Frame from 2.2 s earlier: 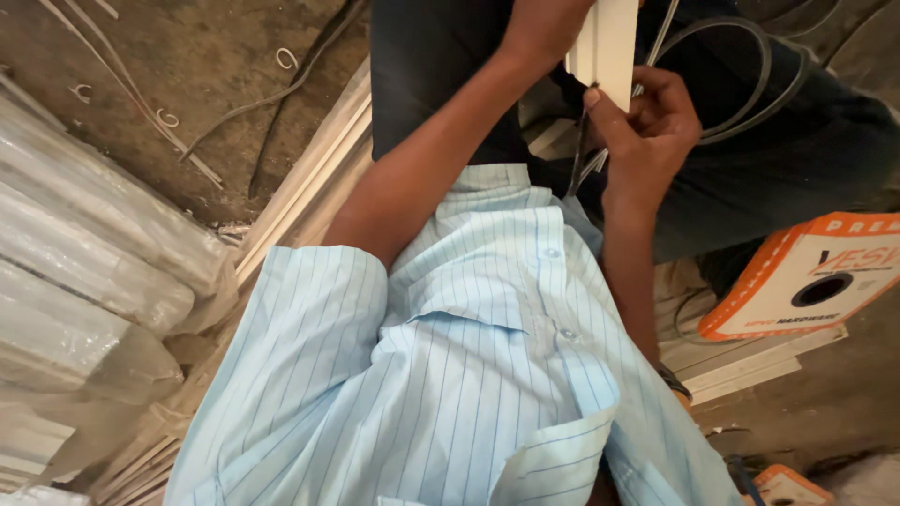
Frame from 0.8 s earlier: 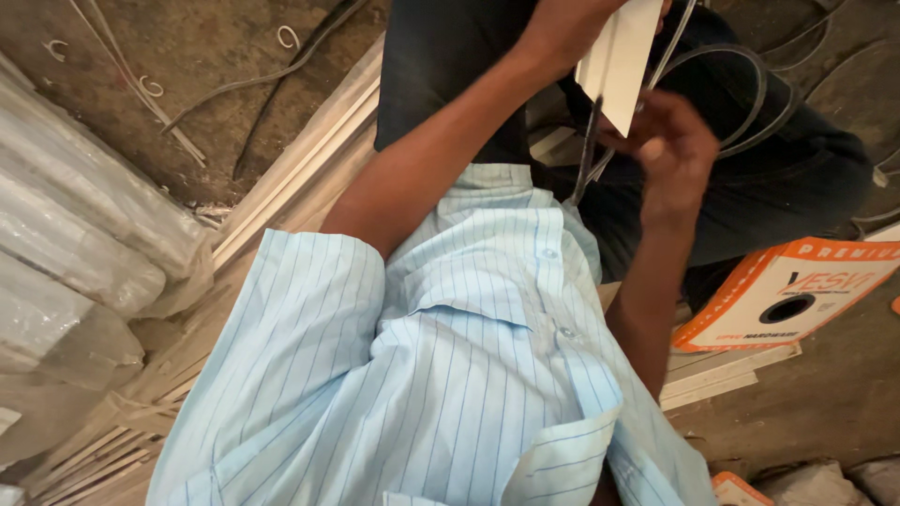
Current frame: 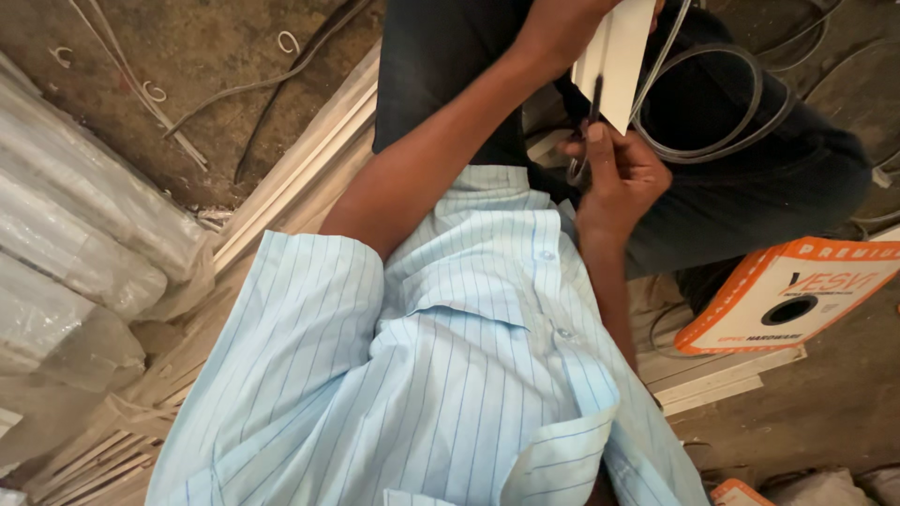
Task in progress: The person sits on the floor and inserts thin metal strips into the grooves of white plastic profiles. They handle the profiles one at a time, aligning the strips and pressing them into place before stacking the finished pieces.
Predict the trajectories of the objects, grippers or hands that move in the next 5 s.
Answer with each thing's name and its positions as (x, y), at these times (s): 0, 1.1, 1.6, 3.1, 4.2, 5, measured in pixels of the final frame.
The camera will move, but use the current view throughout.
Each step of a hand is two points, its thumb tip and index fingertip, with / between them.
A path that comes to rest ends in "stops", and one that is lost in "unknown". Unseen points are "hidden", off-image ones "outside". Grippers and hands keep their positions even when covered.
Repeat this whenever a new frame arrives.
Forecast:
white mitred plastic profile: (616, 59) (617, 47) (613, 26) outside outside outside
thin dark sealing strip: (592, 112) (590, 107) (591, 66) (606, 66) outside outside
left hand: outside outside outside outside (652, 67)/outside (645, 102)/(658, 29)
right hand: (599, 126)/(590, 130) (604, 42)/outside (631, 69)/(688, 44) (610, 74)/(618, 73) outside unknown

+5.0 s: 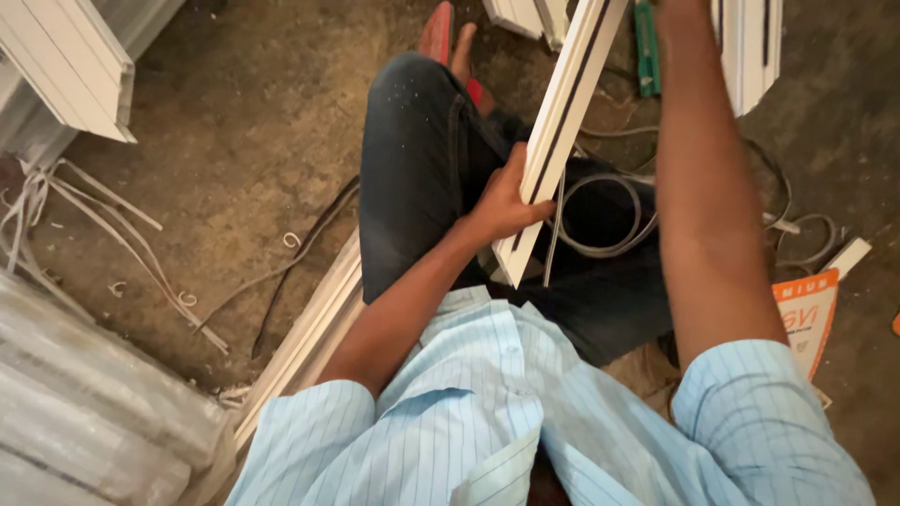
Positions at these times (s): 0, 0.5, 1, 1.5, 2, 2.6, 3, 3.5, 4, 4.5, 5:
white mitred plastic profile: (565, 112) (563, 156) (565, 120) (564, 84) outside outside outside outside outside outside outside
thin dark sealing strip: (567, 112) (564, 157) (567, 120) (577, 76) hidden hidden hidden hidden hidden hidden hidden
coiled grey sealing strip: (599, 215) (599, 215) (599, 215) (599, 215) (606, 198) (624, 175) (626, 174) (627, 175) (626, 175) (625, 178) (604, 198)
left hand: (550, 203)/(539, 155) (565, 197)/(553, 142) (567, 185)/(551, 134) (573, 173)/(549, 109) (573, 178)/(573, 138) (575, 171)/(577, 136) (571, 171)/(576, 140) stops

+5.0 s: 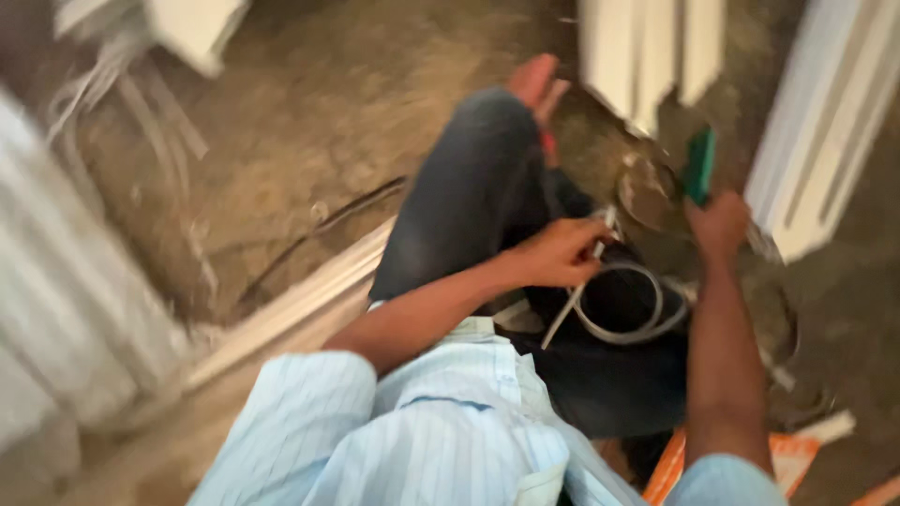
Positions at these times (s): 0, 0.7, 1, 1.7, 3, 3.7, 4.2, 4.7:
white mitred plastic profile: (186, 31) hidden hidden hidden hidden (234, 22) outside outside
thin grey sealing strip: (294, 222) (294, 222) (294, 222) (311, 212) (474, 292) (493, 333) (493, 321) (478, 319)
coiled grey sealing strip: (619, 301) (600, 311) stops
left hand: (594, 264)/(608, 241) (545, 215)/(554, 205) (412, 143)/(412, 129) (398, 179)/(396, 161) (519, 237)/(514, 232) (610, 58)/(591, 16) outside (226, 12)/outside
right hand: (684, 203)/(709, 209) (694, 240)/(707, 228) (712, 218)/(727, 203) (697, 213)/(712, 193) (570, 282)/(574, 273) (653, 339)/(643, 332) (652, 321)/(641, 316) (644, 315)/(635, 309)

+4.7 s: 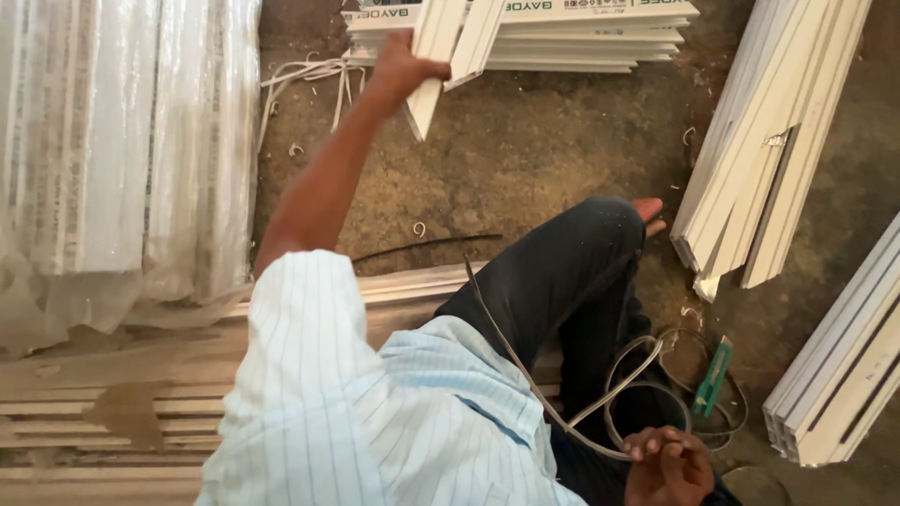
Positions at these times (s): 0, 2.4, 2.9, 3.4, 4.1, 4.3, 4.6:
white mitred plastic profile: (433, 56) hidden hidden hidden (677, 306) stops
thin grey sealing strip: (532, 382) (580, 364) stops
right hand: (681, 446)/(674, 436) (656, 330)/(694, 350) (655, 327)/(690, 344) (650, 326)/(687, 338) (654, 328)/(696, 338) stops

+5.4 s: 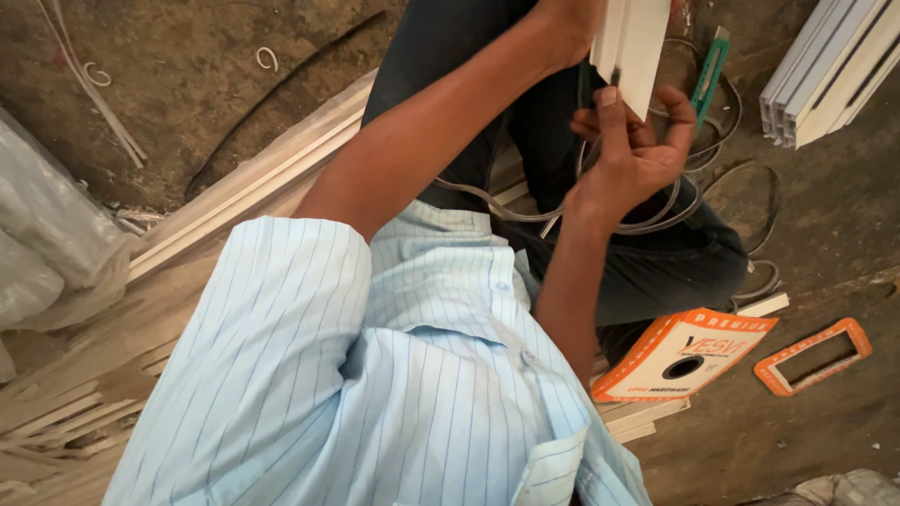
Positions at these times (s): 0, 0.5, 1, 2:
white mitred plastic profile: (630, 49) (629, 50) (635, 53) (711, 20)
thin grey sealing strip: (520, 216) (519, 219) (541, 215) (620, 101)
left hand: outside outside outside/(657, 6) outside/(698, 50)
right hand: (614, 91)/(664, 85) (607, 83)/(636, 83) (619, 54)/(712, 22) outside

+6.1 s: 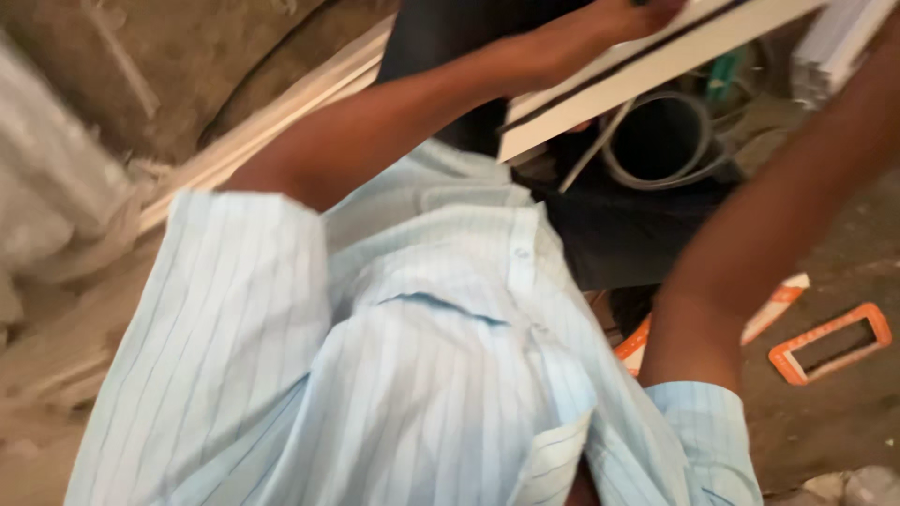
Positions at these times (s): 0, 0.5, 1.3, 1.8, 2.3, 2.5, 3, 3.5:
white mitred plastic profile: (661, 59) (707, 32) (680, 21) outside outside outside outside outside
thin grey sealing strip: (647, 53) (691, 25) (663, 30) hidden hidden hidden hidden hidden
left hand: (655, 7)/(655, 3) outside/(616, 93) outside/(638, 65) (673, 37)/(641, 62) (698, 39)/(672, 42) (715, 43)/(687, 43) (705, 46)/(691, 38) outside

